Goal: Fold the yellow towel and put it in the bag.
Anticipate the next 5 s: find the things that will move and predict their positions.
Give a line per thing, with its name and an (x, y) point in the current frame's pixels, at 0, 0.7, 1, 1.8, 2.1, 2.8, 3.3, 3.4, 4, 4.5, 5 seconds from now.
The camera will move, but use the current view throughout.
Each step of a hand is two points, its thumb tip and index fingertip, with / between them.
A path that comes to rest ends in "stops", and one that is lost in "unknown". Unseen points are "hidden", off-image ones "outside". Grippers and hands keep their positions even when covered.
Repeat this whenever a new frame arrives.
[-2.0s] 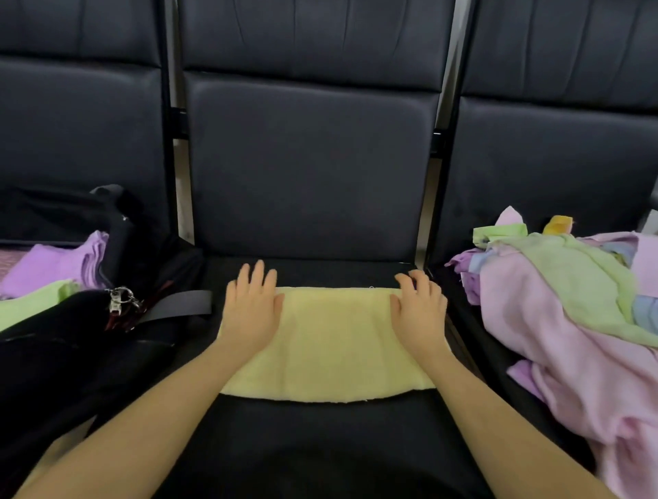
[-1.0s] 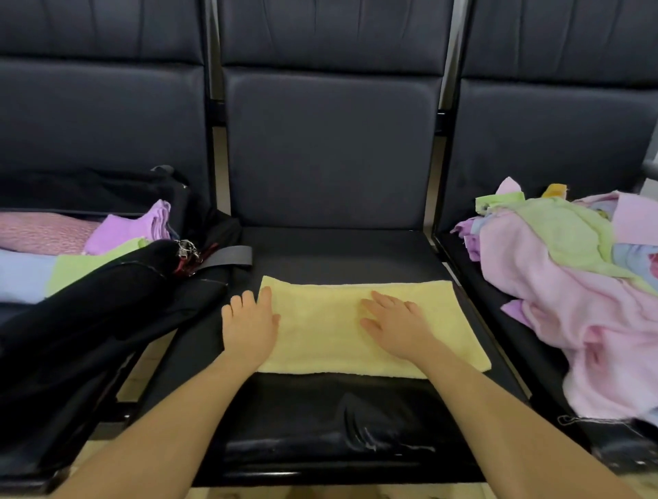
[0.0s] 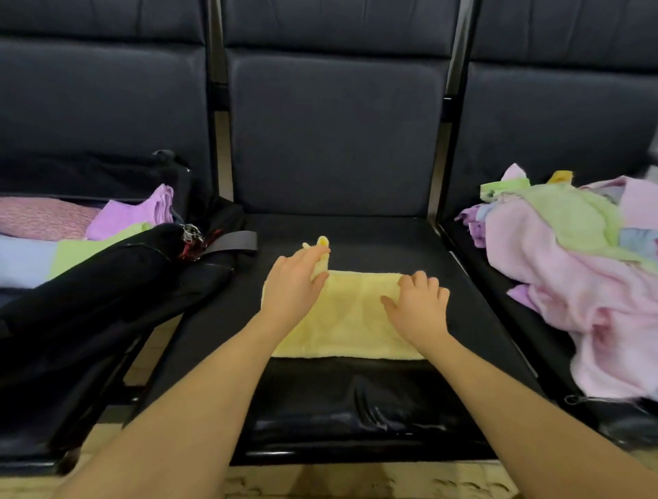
yellow towel: (347, 314) (347, 312) (348, 312) (383, 306) (372, 313) (355, 299) (354, 296) (357, 296) (359, 297) (366, 293) (368, 296)
left hand: (325, 265)/(325, 240) (314, 277)/(313, 265) (306, 282)/(311, 266) (394, 245)/(383, 234) (369, 277)/(361, 265) (334, 284)/(330, 263) (336, 324)/(339, 305) (336, 325)/(342, 315) (354, 332)/(339, 325) (358, 333)/(339, 319) (346, 307)/(346, 304)
right hand: (384, 292)/(402, 280) (381, 292)/(387, 272) (378, 306)/(387, 279) (435, 271)/(423, 269) (404, 273)/(400, 261) (369, 282)/(372, 263) (361, 298)/(355, 286) (372, 300)/(375, 305) (387, 335)/(385, 324) (397, 301)/(397, 313) (397, 338)/(397, 318)

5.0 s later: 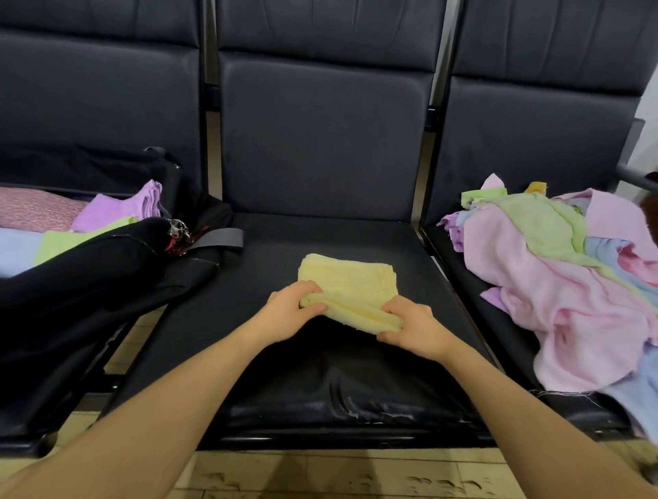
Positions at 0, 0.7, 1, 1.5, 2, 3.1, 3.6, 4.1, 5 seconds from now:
yellow towel: (349, 294) (351, 288) (342, 295) (348, 299) (324, 291) (293, 302) (278, 301) (294, 286) (269, 303)
left hand: (326, 303)/(326, 300) (316, 264)/(303, 256) (312, 270)/(297, 261) (318, 275)/(303, 269) (288, 265)/(273, 266) (267, 263)/(252, 260) (248, 262)/(232, 262) (262, 251)/(249, 249) (239, 286)/(221, 277)
right hand: (374, 335)/(376, 316) (384, 272)/(388, 264) (368, 286)/(379, 268) (376, 291)/(394, 288) (359, 278)/(365, 279) (308, 329)/(307, 294) (302, 313)/(304, 297) (337, 288)/(332, 285) (296, 285)/(309, 287)

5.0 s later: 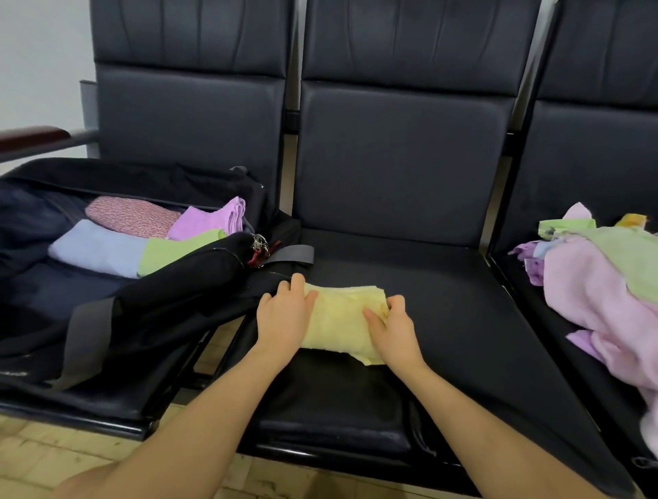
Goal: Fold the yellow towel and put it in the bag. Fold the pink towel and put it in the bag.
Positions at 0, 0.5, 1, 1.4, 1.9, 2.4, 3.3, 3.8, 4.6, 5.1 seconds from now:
yellow towel: (339, 322) (291, 224) (154, 174) (75, 238) (62, 274) (63, 271) (68, 269) (62, 271) hidden hidden
left hand: (311, 302)/(296, 292) (252, 184)/(236, 180) (114, 149)/(102, 146) (46, 212)/(38, 213) (34, 261)/(21, 251) (45, 238)/(41, 226) (64, 268)/(76, 270) (64, 253)/(90, 238) (475, 252)/(481, 230) (639, 304)/(638, 286)
right hand: (367, 307)/(379, 310) (326, 195)/(342, 197) (178, 143)/(195, 146) (95, 211)/(116, 212) (67, 262)/(89, 246) (78, 282)/(100, 280) (98, 291)/(98, 274) (107, 257)/(106, 245) (524, 261)/(517, 265) outside

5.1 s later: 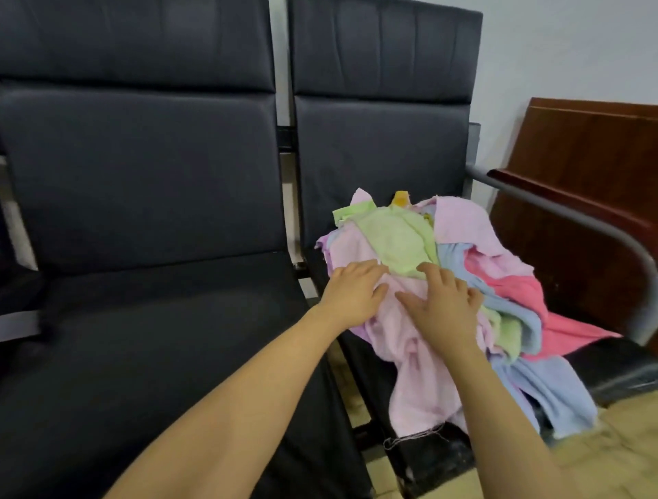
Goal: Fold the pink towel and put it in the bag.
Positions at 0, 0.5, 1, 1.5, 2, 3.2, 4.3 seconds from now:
pink towel: (409, 334) (412, 322) (412, 333) (413, 319) (413, 324) (406, 233) (22, 376)
left hand: (385, 282)/(388, 263) (380, 288)/(380, 295) (371, 292)/(382, 287) (390, 262)/(398, 264) (397, 256)/(400, 267) (400, 131)/(403, 145) (87, 203)/(91, 225)
right hand: (401, 291)/(419, 269) (428, 262)/(424, 268) (397, 306)/(401, 314) (415, 256)/(411, 260) (426, 252)/(419, 258) (463, 139)/(458, 134) (159, 218)/(145, 221)

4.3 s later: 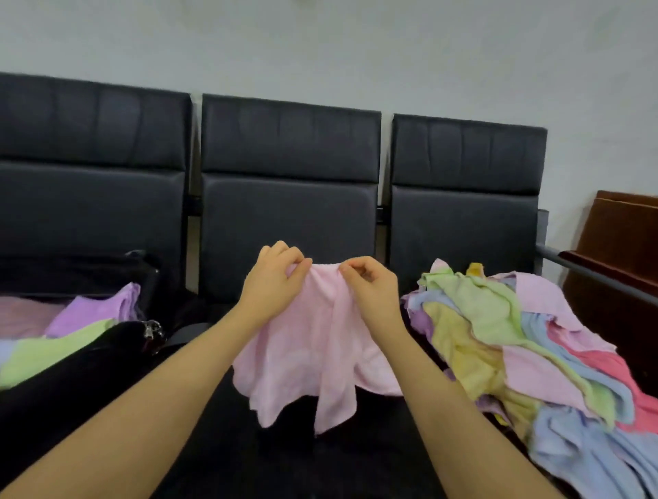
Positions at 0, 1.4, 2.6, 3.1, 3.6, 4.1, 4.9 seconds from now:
pink towel: (317, 345) (302, 381) (294, 376) (286, 379) (272, 383) (272, 385) (267, 376)
left hand: (306, 257)/(300, 270) (268, 360)/(262, 367) (303, 304)/(302, 318) (258, 312)/(260, 312) (271, 313)/(278, 307) (254, 316)/(259, 306) (228, 286)/(235, 273)
right hand: (345, 269)/(341, 271) (322, 381)/(327, 382) (305, 325)/(308, 327) (342, 307)/(334, 299) (278, 330)/(278, 328) (291, 333)/(289, 338) (319, 279)/(312, 272)

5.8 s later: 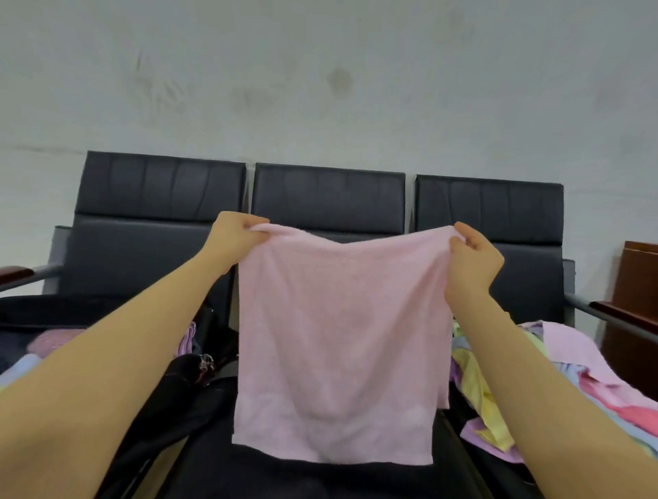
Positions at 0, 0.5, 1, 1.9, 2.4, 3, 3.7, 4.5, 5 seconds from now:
pink towel: (339, 348) (340, 366) (341, 362) (341, 343) (346, 362) (341, 351) (336, 316) (328, 414) (334, 403)
left hand: (264, 235)/(272, 229) (263, 251)/(261, 248) (254, 255)/(261, 251) (240, 201)/(236, 218) (241, 252)/(242, 258) (235, 242)/(232, 251) (252, 250)/(254, 256) (238, 371)/(230, 380) (268, 347)/(261, 350)
right hand: (454, 243)/(458, 224) (434, 278)/(433, 267) (440, 270)/(440, 264) (471, 231)/(468, 228) (470, 261)/(463, 256) (471, 237)/(462, 247) (428, 252)/(422, 255) (420, 361)/(415, 369) (413, 351)/(411, 358)

